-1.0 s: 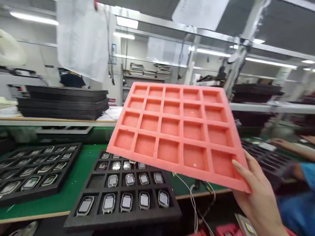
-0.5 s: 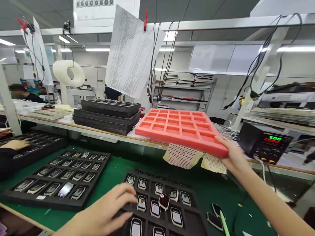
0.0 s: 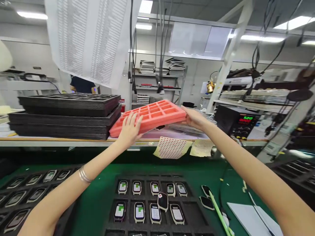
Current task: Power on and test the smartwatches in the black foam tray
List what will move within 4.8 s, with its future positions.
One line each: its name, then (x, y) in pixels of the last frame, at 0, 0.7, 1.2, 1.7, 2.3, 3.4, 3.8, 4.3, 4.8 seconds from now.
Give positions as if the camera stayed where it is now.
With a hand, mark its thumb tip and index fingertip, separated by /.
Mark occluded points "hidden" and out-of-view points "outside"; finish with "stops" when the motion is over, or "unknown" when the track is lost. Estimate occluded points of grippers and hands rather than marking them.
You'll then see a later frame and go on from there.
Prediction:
pink foam tray: (149, 117) (146, 114) (146, 113) (147, 112) (144, 110) (146, 126) (145, 127) (143, 129) (143, 129)
white paper sheets: hidden (149, 128) (149, 128) (148, 126) (158, 123) (188, 113) (185, 113) (195, 116) (200, 119)
black smartphone: hidden hidden hidden hidden hidden hidden hidden (221, 130) (239, 200)
left hand: (140, 133)/(142, 117) (135, 125)/(137, 115) (136, 122)/(139, 112) (136, 122)/(138, 112) (135, 120)/(135, 110) (137, 136)/(142, 129) (147, 137)/(150, 126) (183, 127)/(186, 122) (188, 129)/(188, 122)
right hand: (181, 106)/(176, 111) (190, 129)/(183, 119) (168, 130)/(163, 127) (155, 128)/(153, 124) (175, 118)/(170, 117) (213, 116)/(207, 112) (211, 119)/(207, 116) (253, 135)/(247, 134) (266, 220)/(263, 219)

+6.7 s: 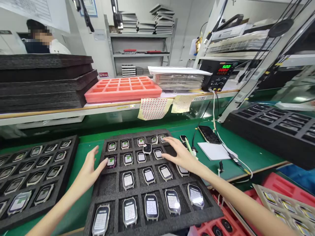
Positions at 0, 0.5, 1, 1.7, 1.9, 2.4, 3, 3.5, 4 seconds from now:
smartwatch with red sticker: (147, 148) (148, 129) (149, 88) stops
silver smartwatch: (141, 157) (141, 157) (141, 157) (141, 157) (142, 155) (144, 158) (140, 152) (134, 140) (133, 145)
silver smartwatch: (158, 153) (158, 153) (158, 153) (158, 153) (158, 152) (156, 154) (160, 150) (148, 138) (148, 140)
left hand: (107, 159)/(101, 146) (115, 109)/(112, 96) (120, 105)/(115, 92) (137, 157)/(140, 157) (137, 159)/(140, 155) (140, 160)/(144, 157) (142, 155)/(141, 149) (139, 145)/(137, 137) (138, 151)/(137, 138)
right hand: (161, 154)/(162, 139) (147, 130)/(149, 124) (151, 90)/(151, 89) (161, 156)/(156, 151) (160, 157)/(155, 150) (158, 159)/(157, 152) (158, 157)/(156, 149) (155, 144)/(146, 136) (146, 147)/(145, 134)

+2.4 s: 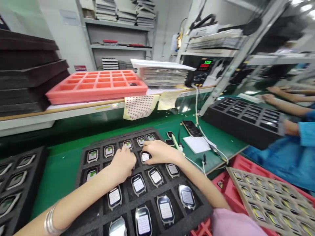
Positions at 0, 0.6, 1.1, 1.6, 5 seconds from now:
silver smartwatch: (132, 164) (127, 159) (118, 147) (117, 151) hidden
silver smartwatch: (145, 157) (149, 153) (135, 144) (135, 144) hidden
left hand: (127, 168)/(132, 163) (129, 162)/(127, 154) (124, 153)/(122, 142) (124, 160)/(122, 143) unknown
right hand: (147, 162)/(145, 155) (147, 162)/(144, 152) (143, 152)/(132, 141) (133, 154)/(131, 137) unknown

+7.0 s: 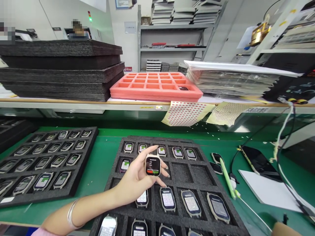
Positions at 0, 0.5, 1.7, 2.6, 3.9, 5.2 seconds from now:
silver smartwatch: (153, 165) (148, 161) (152, 165) (153, 166) (161, 157) (161, 157)
silver smartwatch: hidden (218, 156) (178, 166) (178, 170) (180, 161) (180, 161)
silver smartwatch: (142, 197) (142, 197) (142, 197) (142, 197) (142, 197) (143, 169)
silver smartwatch: (167, 199) (167, 199) (167, 199) (167, 199) (167, 199) (166, 178)
left hand: (160, 174)/(159, 145) (156, 169)/(153, 144) (163, 171)/(158, 147) (162, 170)/(157, 145) (121, 183)/(118, 163) (144, 179)/(144, 165)

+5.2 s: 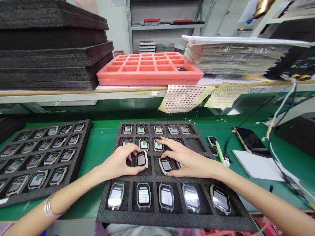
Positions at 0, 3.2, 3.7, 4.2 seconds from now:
silver smartwatch: (142, 159) hidden hidden (119, 150)
silver smartwatch: (166, 165) hidden (200, 131) (173, 147)

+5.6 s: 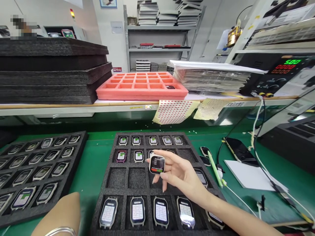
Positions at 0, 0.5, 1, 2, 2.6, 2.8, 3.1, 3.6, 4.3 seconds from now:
silver smartwatch: hidden hidden (116, 149) (134, 155) (134, 158) (136, 157) (136, 160) (138, 178) (138, 178)
silver smartwatch: (157, 164) (157, 164) (159, 161) (162, 160) (163, 165) (161, 163) (159, 167) (156, 179) (156, 179)
right hand: (159, 173)/(154, 151) (160, 169)/(153, 151) (162, 165)/(156, 148) (166, 166)/(159, 145) (166, 163)/(158, 152) (162, 170)/(156, 150) (158, 178)/(153, 151) (189, 184)/(179, 172) (204, 191)/(200, 175)

